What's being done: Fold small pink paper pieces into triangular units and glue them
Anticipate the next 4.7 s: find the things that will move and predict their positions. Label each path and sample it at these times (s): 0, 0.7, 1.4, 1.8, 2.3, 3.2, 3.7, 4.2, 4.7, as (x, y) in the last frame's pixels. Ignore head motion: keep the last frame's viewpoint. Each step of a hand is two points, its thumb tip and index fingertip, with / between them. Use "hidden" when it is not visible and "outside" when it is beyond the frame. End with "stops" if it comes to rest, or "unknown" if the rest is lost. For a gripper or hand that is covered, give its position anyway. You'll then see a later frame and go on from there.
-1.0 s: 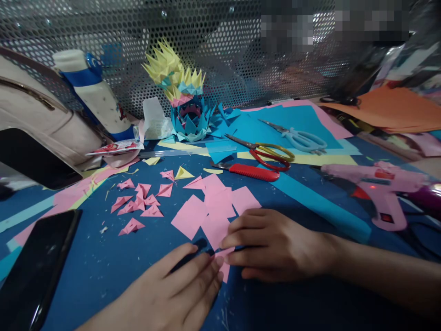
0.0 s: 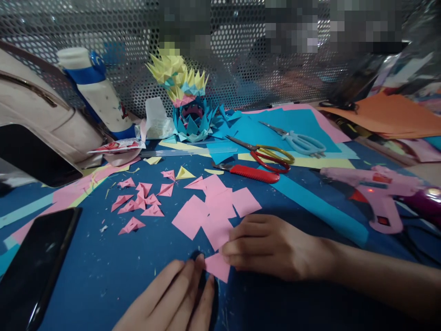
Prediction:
small folded pink paper: (219, 265) (222, 262) (224, 262) (224, 262) (222, 261) (221, 263) (226, 263) (220, 265) (228, 270)
left hand: (202, 312)/(212, 281) (205, 299)/(218, 280) (208, 300)/(224, 282) (212, 294)/(228, 281) (215, 307)/(229, 282) (218, 309)/(231, 284) (214, 313)/(232, 283) (215, 316)/(230, 282) outside/(229, 283)
right hand: (239, 267)/(232, 264) (238, 269)/(233, 265) (239, 270)/(235, 267) (241, 275)/(241, 271) (244, 290)/(224, 265) (246, 286)/(226, 265) (264, 282)/(249, 269) (246, 297)/(222, 270) (247, 279)/(220, 258)

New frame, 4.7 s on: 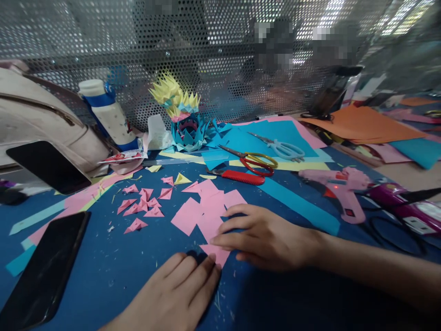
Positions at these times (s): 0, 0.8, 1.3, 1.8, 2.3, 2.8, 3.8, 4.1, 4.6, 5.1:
small folded pink paper: (218, 254) (220, 251) (219, 251) (219, 249) (217, 250) (222, 252) (218, 259) (218, 260) (215, 260) (214, 263)
left hand: (212, 302)/(220, 267) (192, 263)/(215, 257) (191, 261)/(222, 250) (194, 256)/(222, 258) (195, 256)/(221, 258) (198, 268)/(231, 264) (198, 278)/(218, 268) (201, 285)/(219, 273) (203, 293)/(222, 278) (203, 295)/(222, 282)
right hand: (232, 257)/(211, 244) (221, 265)/(218, 244) (227, 240)/(229, 245) (223, 240)/(237, 246) (228, 240)/(222, 241) (222, 237)/(216, 236) (225, 263)/(225, 260) (228, 269)/(226, 268) (219, 261)/(218, 255) (210, 263)/(216, 257)

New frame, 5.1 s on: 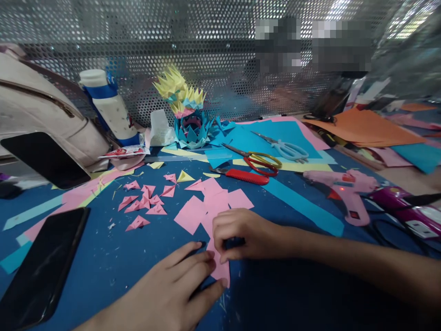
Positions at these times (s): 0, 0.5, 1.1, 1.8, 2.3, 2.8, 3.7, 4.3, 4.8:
left hand: (209, 297)/(228, 284) (211, 290)/(225, 270) (214, 298)/(228, 274) (216, 297)/(231, 275) (217, 299)/(229, 279) (213, 298)/(236, 294) (213, 296)/(228, 276) (212, 297)/(226, 275) (210, 290)/(225, 275)
right hand: (216, 264)/(221, 257) (213, 263)/(217, 255) (212, 259)/(217, 254) (211, 259)/(216, 252) (211, 258)/(217, 253) (211, 259)/(218, 254) (218, 249)/(217, 251) (219, 250)/(220, 250) (239, 277)/(229, 270)

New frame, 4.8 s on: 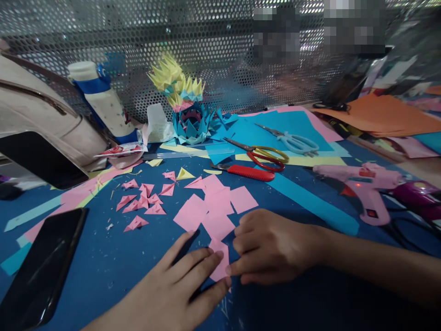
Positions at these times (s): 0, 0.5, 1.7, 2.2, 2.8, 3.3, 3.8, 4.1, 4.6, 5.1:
small folded pink paper: (219, 259) (221, 266) (222, 270) (221, 265) (221, 263) stops
left hand: (210, 298)/(228, 279) (210, 299)/(228, 281) (209, 282)/(214, 278) (193, 315)/(214, 300) (200, 320)/(219, 298) (206, 324)/(227, 294) (209, 314)/(230, 289) (206, 314)/(228, 291) (208, 314)/(228, 289) (210, 310)/(228, 286)
right hand: (242, 285)/(231, 275) (238, 257)/(236, 251) (240, 295)/(232, 279) (239, 281)/(232, 272) (238, 278)/(232, 271) stops

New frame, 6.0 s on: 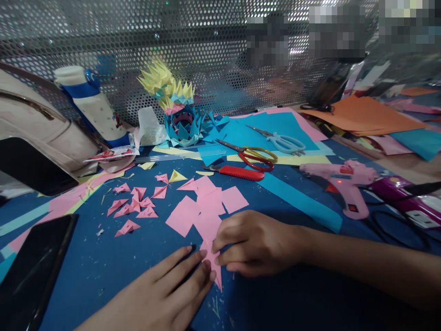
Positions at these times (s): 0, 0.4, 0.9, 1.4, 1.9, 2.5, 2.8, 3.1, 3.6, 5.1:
left hand: (199, 303)/(216, 278) (205, 315)/(217, 279) outside/(221, 279) (205, 323)/(221, 285) (202, 318)/(219, 284) (201, 326)/(220, 288) outside/(221, 285) (201, 323)/(221, 285) outside/(220, 288) outside/(216, 282)
right hand: (228, 273)/(222, 268) (226, 273)/(222, 268) (226, 272)/(221, 267) (228, 274)/(222, 268) (217, 263)/(204, 249) (214, 270)/(217, 264) (214, 279)/(219, 270) (215, 283)/(219, 273) (218, 279)/(218, 273) (218, 262)/(218, 262)

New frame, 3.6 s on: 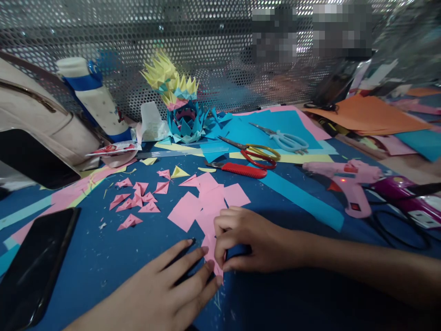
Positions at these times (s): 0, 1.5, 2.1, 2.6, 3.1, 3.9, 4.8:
left hand: outside/(222, 282) outside/(219, 276) outside/(219, 273) (206, 317)/(216, 269) (206, 314)/(212, 263) outside/(220, 279) (203, 321)/(221, 288)
right hand: (220, 273)/(220, 267) (220, 257)/(221, 257) stops

